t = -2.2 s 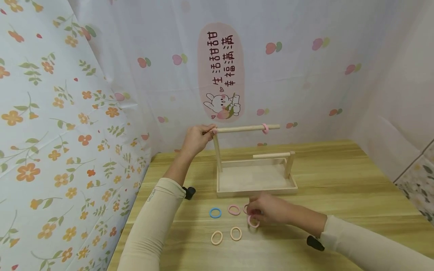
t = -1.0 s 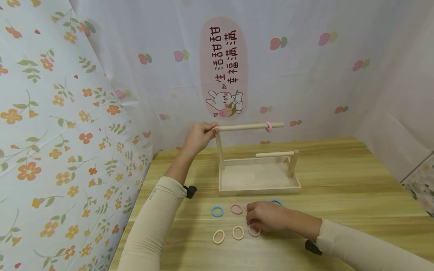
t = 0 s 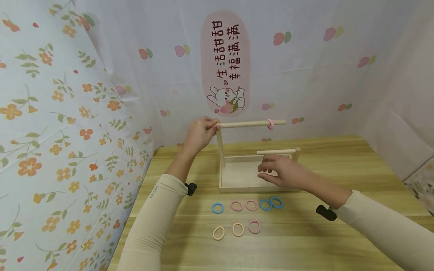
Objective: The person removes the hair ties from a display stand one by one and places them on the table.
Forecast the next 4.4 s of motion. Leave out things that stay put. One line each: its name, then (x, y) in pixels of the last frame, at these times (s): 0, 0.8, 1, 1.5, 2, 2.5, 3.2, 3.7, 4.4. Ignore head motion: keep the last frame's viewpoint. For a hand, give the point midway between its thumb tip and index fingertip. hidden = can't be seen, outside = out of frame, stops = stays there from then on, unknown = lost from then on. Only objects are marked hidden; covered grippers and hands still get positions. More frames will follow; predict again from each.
pale pink hair tie: (271, 124) (271, 124) (271, 124) (271, 124) (271, 125) (270, 125) (275, 124) (280, 124) (285, 123)
right hand: (261, 177) (274, 141) (274, 137) (275, 128) (271, 124) (271, 125) (276, 124) (281, 124) (286, 122)

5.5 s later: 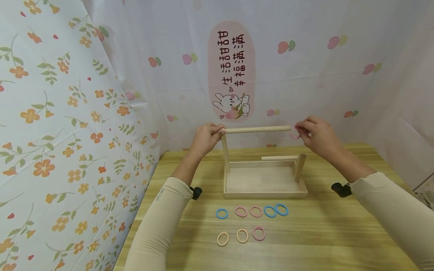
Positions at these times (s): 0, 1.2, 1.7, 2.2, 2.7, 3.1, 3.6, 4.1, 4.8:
pale pink hair tie: (296, 132) (288, 157) (286, 164) (286, 175) (285, 185) (283, 194) (281, 206) (278, 219) (274, 230)
right hand: (300, 130) (291, 155) (288, 164) (287, 173) (286, 183) (283, 192) (281, 204) (277, 217) (274, 226)

